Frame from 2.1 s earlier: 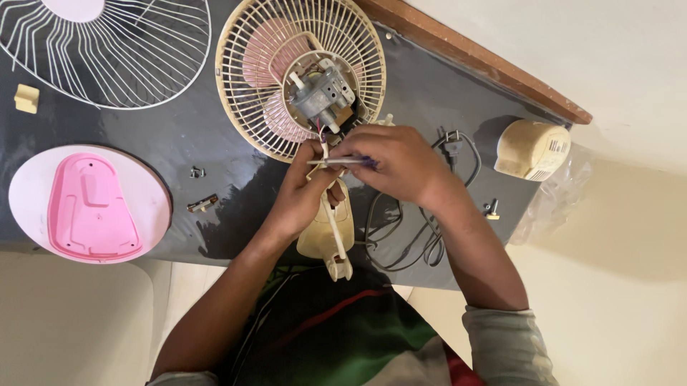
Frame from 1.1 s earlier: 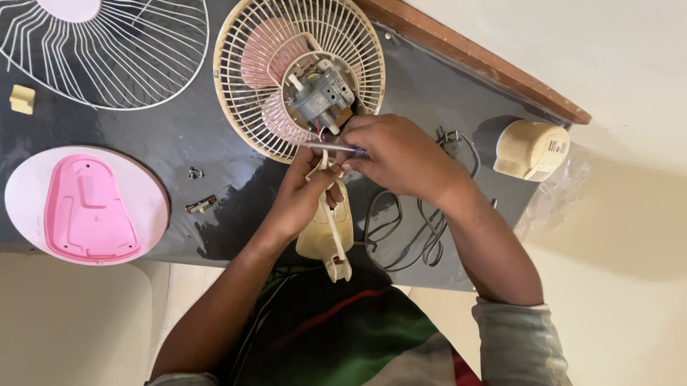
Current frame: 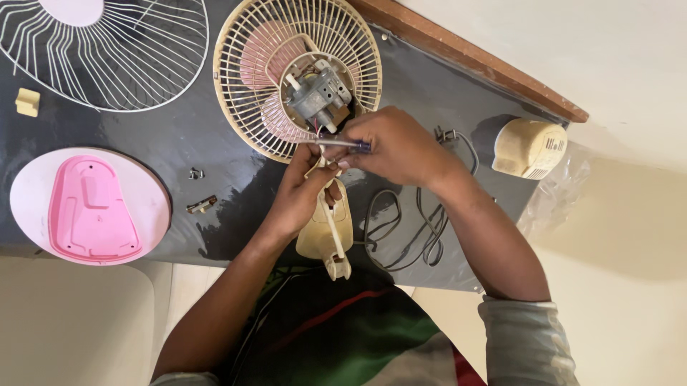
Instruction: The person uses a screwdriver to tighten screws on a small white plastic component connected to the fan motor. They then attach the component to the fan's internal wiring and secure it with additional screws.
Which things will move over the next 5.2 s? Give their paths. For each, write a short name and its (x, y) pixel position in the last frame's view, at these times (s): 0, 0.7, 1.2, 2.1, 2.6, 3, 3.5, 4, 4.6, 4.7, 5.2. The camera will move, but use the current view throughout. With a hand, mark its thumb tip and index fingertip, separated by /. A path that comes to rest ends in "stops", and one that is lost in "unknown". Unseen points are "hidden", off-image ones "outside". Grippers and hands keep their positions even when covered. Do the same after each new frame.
cream desk fan with pink blades and exposed motor: (318, 99) (318, 99) (318, 102) (319, 102) (319, 105) (339, 141) (340, 146) stops
blue-handled screwdriver: (347, 144) (352, 137) (363, 135) (417, 126) (377, 154) (387, 189) (428, 206) (421, 212) (372, 205) (366, 208) (358, 205)
left hand: (334, 166)/(332, 155) (334, 167)/(332, 156) (332, 171)/(332, 164) (328, 172)/(328, 165) (327, 172)/(327, 167) (339, 205)/(336, 197) (333, 207)/(337, 197) stops
right hand: (340, 166)/(333, 157) (337, 165)/(332, 156) (342, 170)/(343, 162) (393, 140)/(399, 122) (359, 151)/(362, 161) (369, 186)/(372, 198) (404, 207)/(398, 215) (383, 215)/(385, 204) (355, 211)/(354, 198) (350, 214)/(345, 202) (345, 215)/(342, 204)

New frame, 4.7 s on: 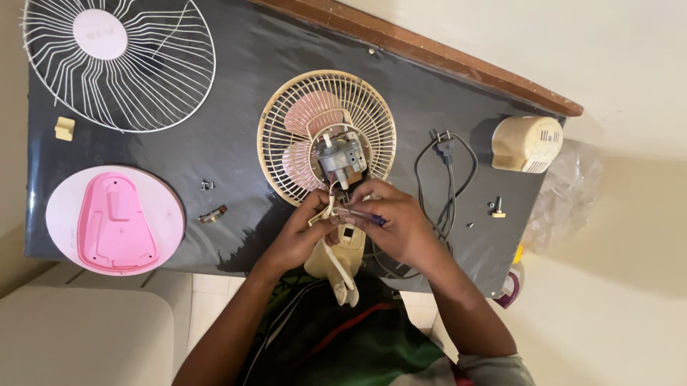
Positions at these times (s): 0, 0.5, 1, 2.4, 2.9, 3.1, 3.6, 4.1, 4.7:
blue-handled screwdriver: (365, 216) (358, 213) (350, 217) (339, 214) (337, 221) (338, 227) (343, 218) (339, 225) (346, 222)
right hand: (350, 221)/(345, 210) (345, 223)/(343, 212) (349, 227)/(351, 220) (348, 223)/(344, 214) (348, 221)/(339, 214) (355, 223)/(343, 218) (359, 219)/(343, 213) (352, 221)/(341, 214) (364, 223)/(345, 210)

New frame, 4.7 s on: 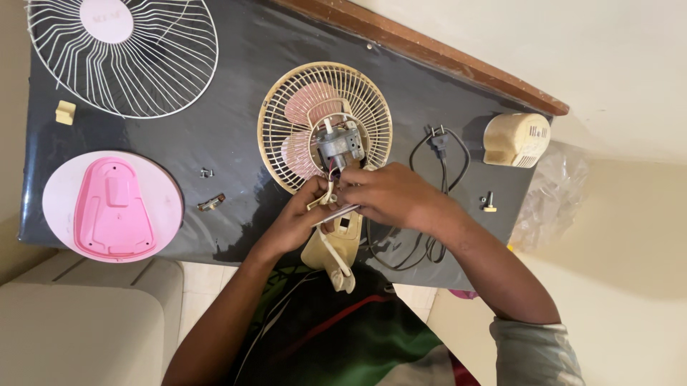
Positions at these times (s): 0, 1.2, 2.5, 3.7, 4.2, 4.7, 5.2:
blue-handled screwdriver: (346, 211) (393, 187) (363, 191) stops
right hand: (363, 213)/(344, 199) (409, 196)/(395, 182) (383, 193)/(372, 183) (392, 188)/(367, 183) (387, 186)/(364, 181) stops

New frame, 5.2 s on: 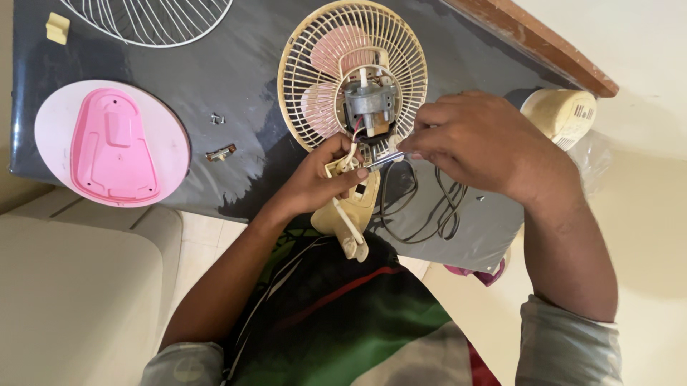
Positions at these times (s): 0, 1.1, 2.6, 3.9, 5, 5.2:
blue-handled screwdriver: (399, 155) (406, 153) (410, 159) (375, 172) (376, 166) (377, 164)
right hand: (425, 153)/(407, 147) (419, 157)/(411, 143) (423, 160)/(421, 151) (389, 178)/(379, 159) stops

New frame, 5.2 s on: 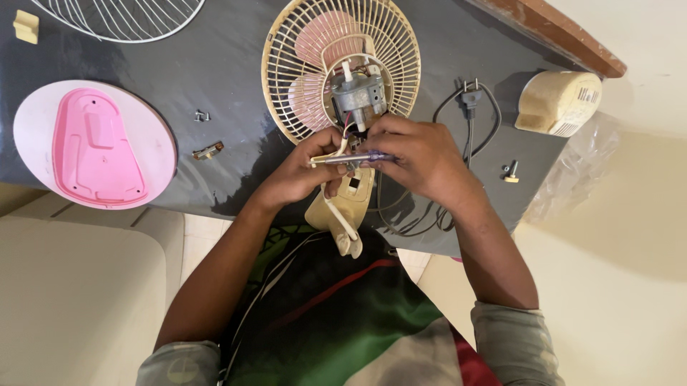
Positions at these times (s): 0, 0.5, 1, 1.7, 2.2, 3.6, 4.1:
blue-handled screwdriver: (360, 158) (392, 142) (404, 157) (395, 155) stops
right hand: (373, 170)/(365, 149) (398, 153)/(405, 130) (414, 166)/(412, 151) (400, 163)/(403, 151) (401, 163)/(399, 149) (400, 159)/(401, 148) (412, 165)/(407, 148)

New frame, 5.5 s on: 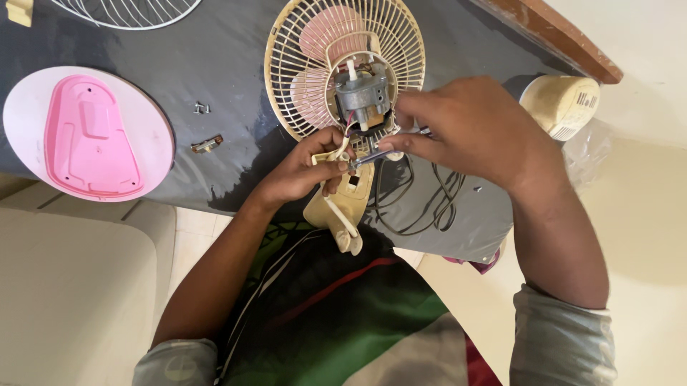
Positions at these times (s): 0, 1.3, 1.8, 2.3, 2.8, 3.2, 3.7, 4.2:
right hand: (391, 149)/(413, 129) (400, 148)/(404, 127) (385, 145)/(406, 114) (384, 148)/(404, 128) (390, 158)/(394, 136) (386, 142)/(393, 126) (406, 143)/(402, 124) (389, 147)/(417, 136)

